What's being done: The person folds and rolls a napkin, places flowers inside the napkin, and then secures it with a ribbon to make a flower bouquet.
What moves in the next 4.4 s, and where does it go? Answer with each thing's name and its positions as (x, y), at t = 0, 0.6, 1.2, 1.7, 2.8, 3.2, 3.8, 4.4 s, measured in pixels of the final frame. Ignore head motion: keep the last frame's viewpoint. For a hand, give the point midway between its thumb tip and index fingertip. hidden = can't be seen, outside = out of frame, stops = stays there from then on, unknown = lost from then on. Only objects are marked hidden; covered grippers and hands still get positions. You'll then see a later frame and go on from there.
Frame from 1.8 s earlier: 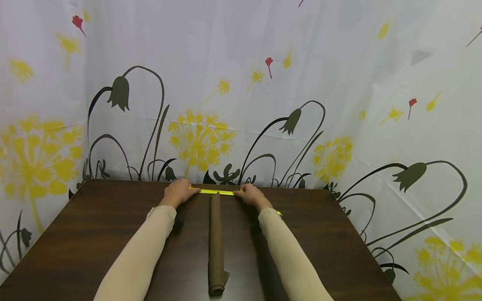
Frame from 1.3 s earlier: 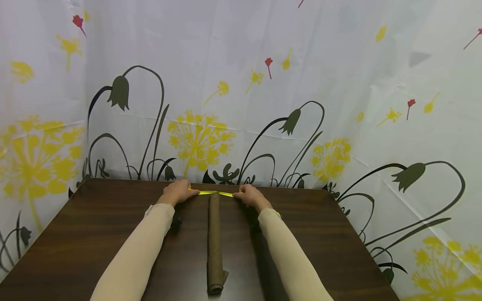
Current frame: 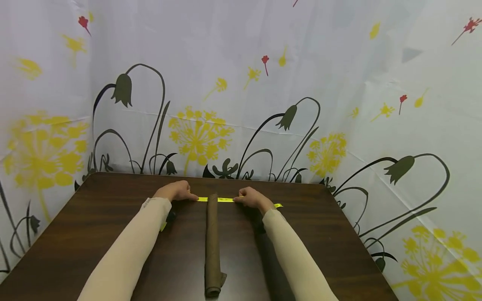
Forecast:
yellow satin ribbon: (218, 200) (219, 218) (218, 249) (210, 257) (202, 259) stops
rolled brown napkin: (212, 243) (212, 243) (210, 250) (209, 260) stops
left hand: (184, 196) (182, 218) (177, 252) (166, 257) (99, 269) (104, 255) (144, 220) (189, 204)
right hand: (229, 199) (233, 217) (235, 249) (240, 255) (285, 249) (287, 237) (269, 215) (228, 215)

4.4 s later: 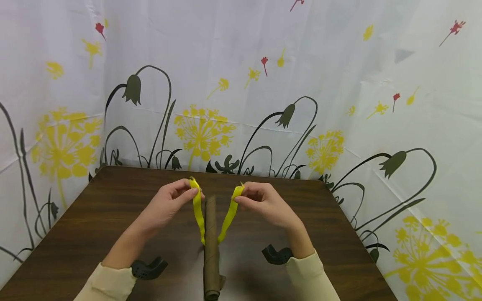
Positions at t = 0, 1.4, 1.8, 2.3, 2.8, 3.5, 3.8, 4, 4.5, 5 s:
yellow satin ribbon: (204, 241) (208, 228) (208, 227) (209, 231) (211, 233) (208, 233) (209, 233) (208, 234) (210, 233) (213, 233)
left hand: (192, 192) (202, 199) (202, 191) (202, 190) (203, 191) (201, 195) (202, 197) (202, 199) (200, 201) (198, 202)
right hand: (227, 201) (213, 194) (216, 209) (203, 272) (207, 237) (202, 235) (203, 233) (204, 233) (207, 234) (213, 232)

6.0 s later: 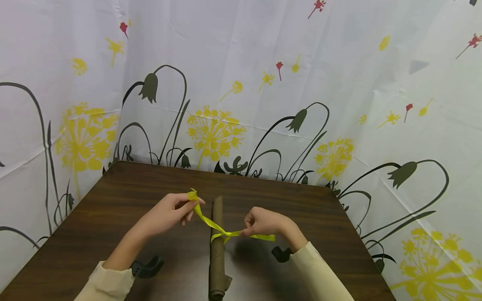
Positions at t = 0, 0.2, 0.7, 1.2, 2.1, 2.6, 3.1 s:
left hand: (193, 204) (188, 210) (173, 213) (157, 227) (147, 238) (148, 241) (149, 263)
right hand: (238, 234) (240, 233) (249, 224) (261, 230) (268, 237) (269, 236) (272, 259)

